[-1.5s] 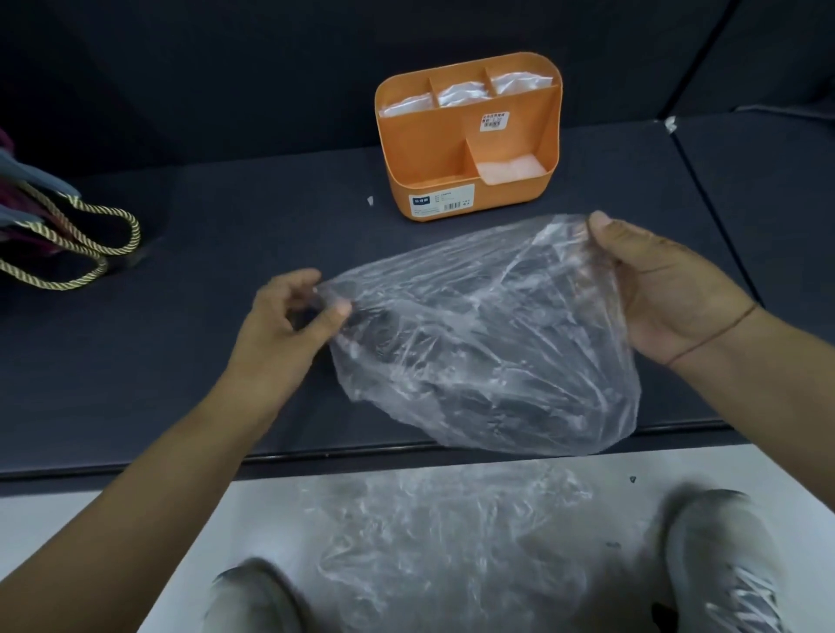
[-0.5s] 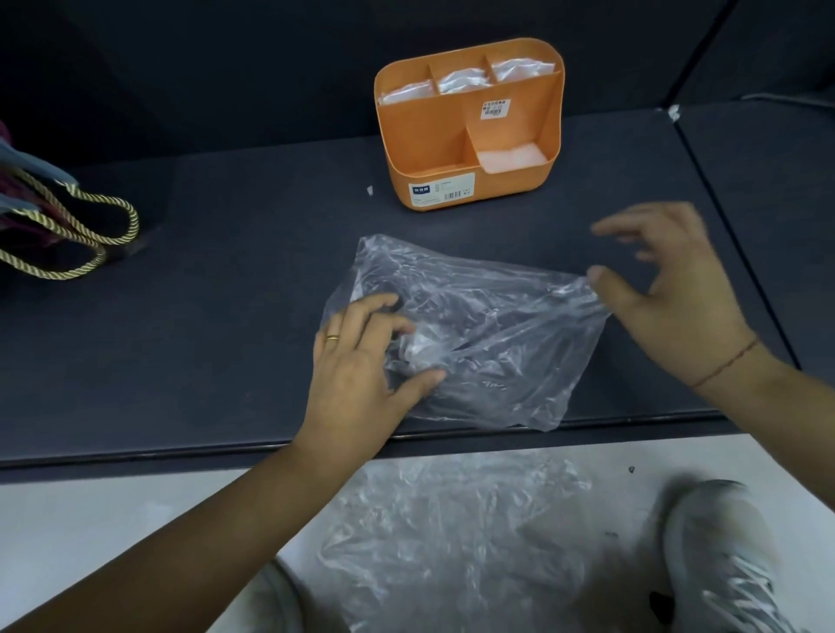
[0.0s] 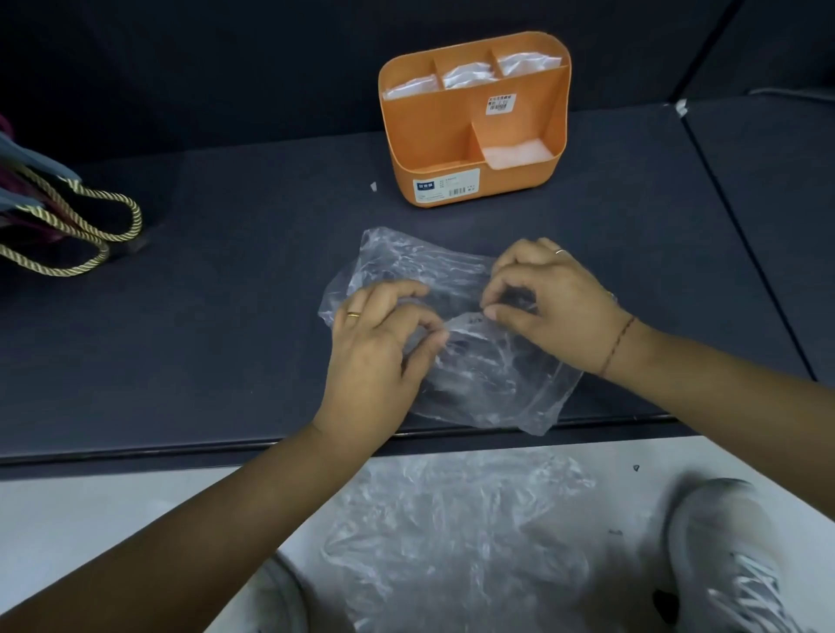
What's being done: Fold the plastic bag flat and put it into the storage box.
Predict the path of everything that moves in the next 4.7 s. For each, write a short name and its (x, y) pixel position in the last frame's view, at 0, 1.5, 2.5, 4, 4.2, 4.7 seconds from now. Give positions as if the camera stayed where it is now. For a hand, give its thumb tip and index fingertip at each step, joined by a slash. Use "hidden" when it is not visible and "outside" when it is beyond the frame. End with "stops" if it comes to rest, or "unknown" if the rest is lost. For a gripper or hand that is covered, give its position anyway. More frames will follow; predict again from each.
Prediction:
clear plastic bag: (457, 337) (536, 309) (551, 330) (452, 356) (436, 363) (450, 376)
left hand: (443, 327)/(438, 331) (432, 333)/(437, 306) (351, 338)/(341, 300) (348, 299)/(348, 295) (399, 248)/(363, 182) (462, 253)/(471, 255)
right hand: (485, 308)/(486, 309) (610, 199)/(600, 213) (623, 172)/(623, 192) (547, 224)/(546, 239) (500, 212)/(503, 232) (491, 201)/(497, 234)

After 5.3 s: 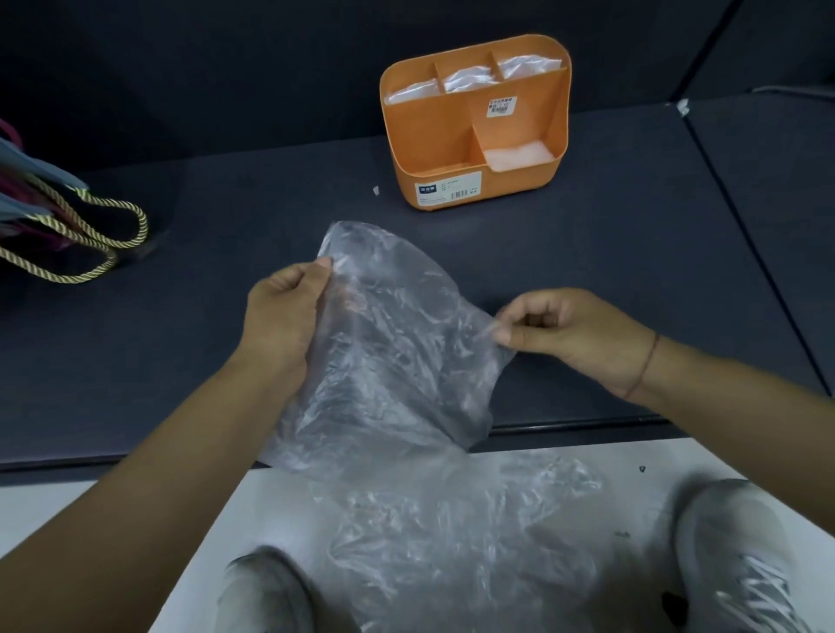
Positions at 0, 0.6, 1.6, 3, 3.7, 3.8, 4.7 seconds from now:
clear plastic bag: (389, 359) (425, 350) (422, 352) (421, 332) (445, 339) (444, 338) (448, 346)
left hand: (331, 257)/(347, 276) (310, 293)/(320, 299) (325, 243)/(332, 268) (401, 380)/(351, 317) (435, 389)/(379, 327) (434, 391)/(377, 331) (355, 307)/(319, 259)
right hand: (490, 338)/(490, 335) (534, 278)/(537, 278) (593, 261)/(592, 218) (639, 373)/(636, 382) (645, 336)/(661, 322) (634, 372)/(651, 325) (514, 267)/(545, 217)

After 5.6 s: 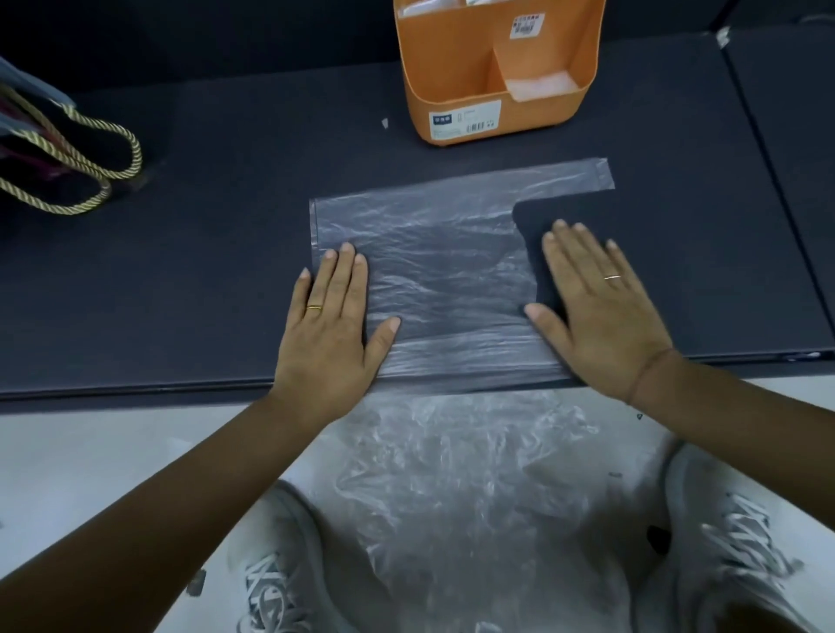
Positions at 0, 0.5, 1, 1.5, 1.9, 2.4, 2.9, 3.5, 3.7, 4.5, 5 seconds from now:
clear plastic bag: (437, 281) (435, 286) (432, 282) (442, 286) (445, 251) (446, 253) (414, 252) (450, 254) (451, 253) (437, 249) (416, 248)
left hand: (394, 311)/(355, 253) (377, 386)/(397, 361) (380, 372)/(386, 353) (328, 381)/(335, 382) (319, 226)/(323, 236) (317, 225)/(294, 214) (396, 273)/(357, 214) (436, 321)/(412, 254) (449, 319)/(427, 259) (386, 299)/(391, 277) (364, 293)/(375, 278)
right hand: (529, 298)/(552, 235) (523, 378)/(523, 335) (556, 339)/(547, 337) (628, 336)/(636, 330) (609, 185)/(612, 199) (597, 166)/(625, 157) (416, 276)/(428, 205) (526, 305)/(530, 283) (524, 286)/(527, 288) (478, 277)/(468, 258) (427, 293)/(422, 263)

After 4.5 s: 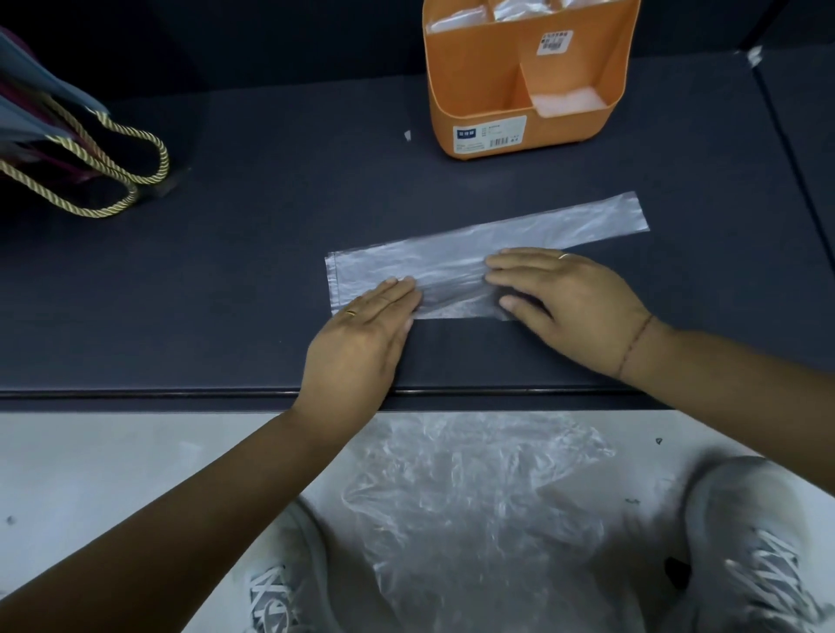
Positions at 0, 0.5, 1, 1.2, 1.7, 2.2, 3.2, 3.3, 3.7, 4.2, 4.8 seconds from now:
clear plastic bag: (457, 264) (435, 262) (469, 256) (466, 253) (460, 252) (493, 241) (490, 242) (495, 243) (498, 256) (509, 290) (499, 218)
left hand: (404, 312)/(409, 289) (383, 306)/(393, 290) (364, 309)/(377, 291) (350, 282)/(358, 280) (344, 271)/(306, 233) (401, 300)/(378, 237) (403, 298)/(378, 237) (404, 297)/(382, 233) (402, 286)/(393, 222) (606, 371)/(591, 272) (527, 228)/(555, 212)
right hand: (498, 293)/(488, 273) (445, 307)/(440, 277) (532, 266)/(513, 264) (535, 237)/(536, 258) (528, 218)/(544, 207) (427, 309)/(428, 230) (636, 200)/(640, 208) (640, 203)/(645, 211) (613, 241)/(618, 227) (650, 355)/(637, 330) (541, 332)/(501, 287)

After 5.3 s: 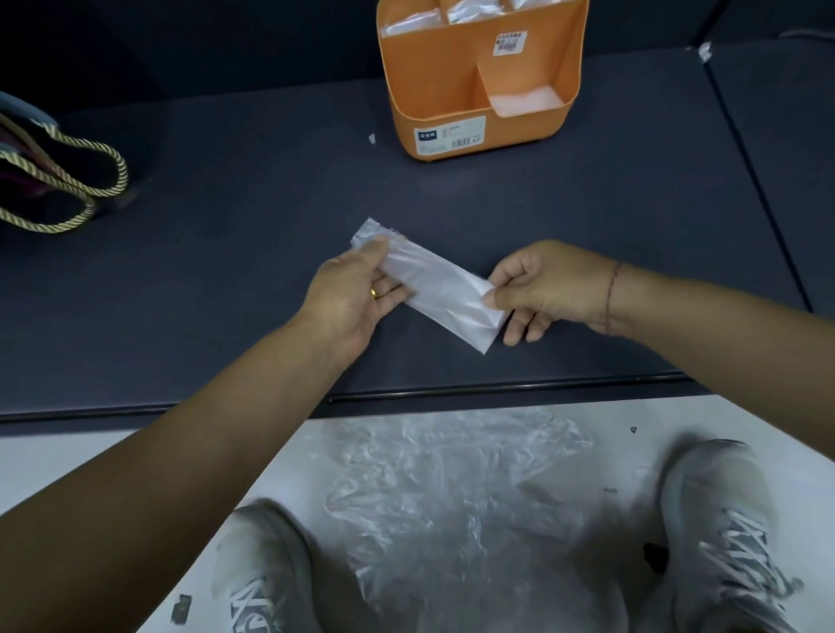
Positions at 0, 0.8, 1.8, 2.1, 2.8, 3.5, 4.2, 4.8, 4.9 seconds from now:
clear plastic bag: (433, 285) (429, 279) (439, 284) (439, 286) (452, 317) (441, 292) stops
left hand: (384, 240)/(402, 242) (505, 376)/(467, 291) (494, 407)/(503, 324) (486, 407)/(504, 332) (434, 356)/(453, 329) (416, 297)/(422, 301) (438, 321)/(411, 264) (440, 323)/(404, 263) (439, 323)/(403, 263)
right hand: (482, 301)/(484, 304) (490, 307)/(487, 298) (502, 310)/(522, 310) (492, 315)/(507, 300) (512, 355)/(500, 307) (464, 292)/(465, 298) (425, 308)/(467, 284) (445, 297)/(467, 295) (444, 299)/(466, 299)

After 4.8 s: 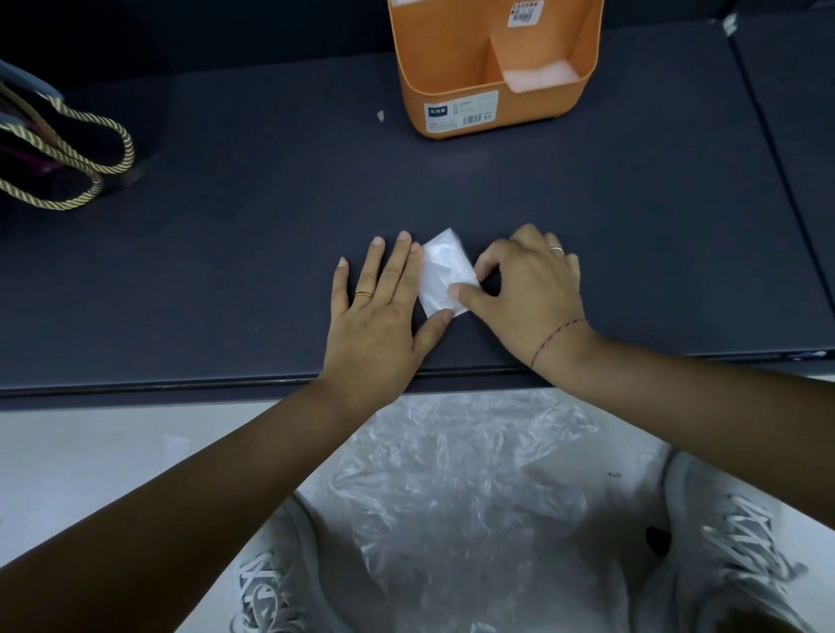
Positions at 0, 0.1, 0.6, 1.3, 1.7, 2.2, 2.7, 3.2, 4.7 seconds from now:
clear plastic bag: (447, 271) (444, 271) (443, 268) (498, 285) (501, 246) (557, 199) (580, 179) (533, 174) (527, 139)
orange storage box: (496, 48) (496, 48) (496, 48) (496, 48) (496, 48) (496, 48) (473, 108) (474, 164) (480, 92)
left hand: (447, 304)/(411, 243) (446, 304)/(410, 244) (463, 304)/(408, 232) (520, 293)/(529, 263) (487, 250)/(490, 240) (458, 115)/(448, 85) (470, 212)/(465, 177) (465, 234)/(385, 141) (468, 226)/(455, 143)
right hand: (452, 278)/(475, 276) (451, 280)/(473, 281) (453, 281)/(461, 246) (513, 288)/(483, 231) (523, 250)/(514, 229) (581, 206)/(580, 220) (608, 181)/(608, 200) (557, 164)/(559, 172) (477, 471)/(464, 414)

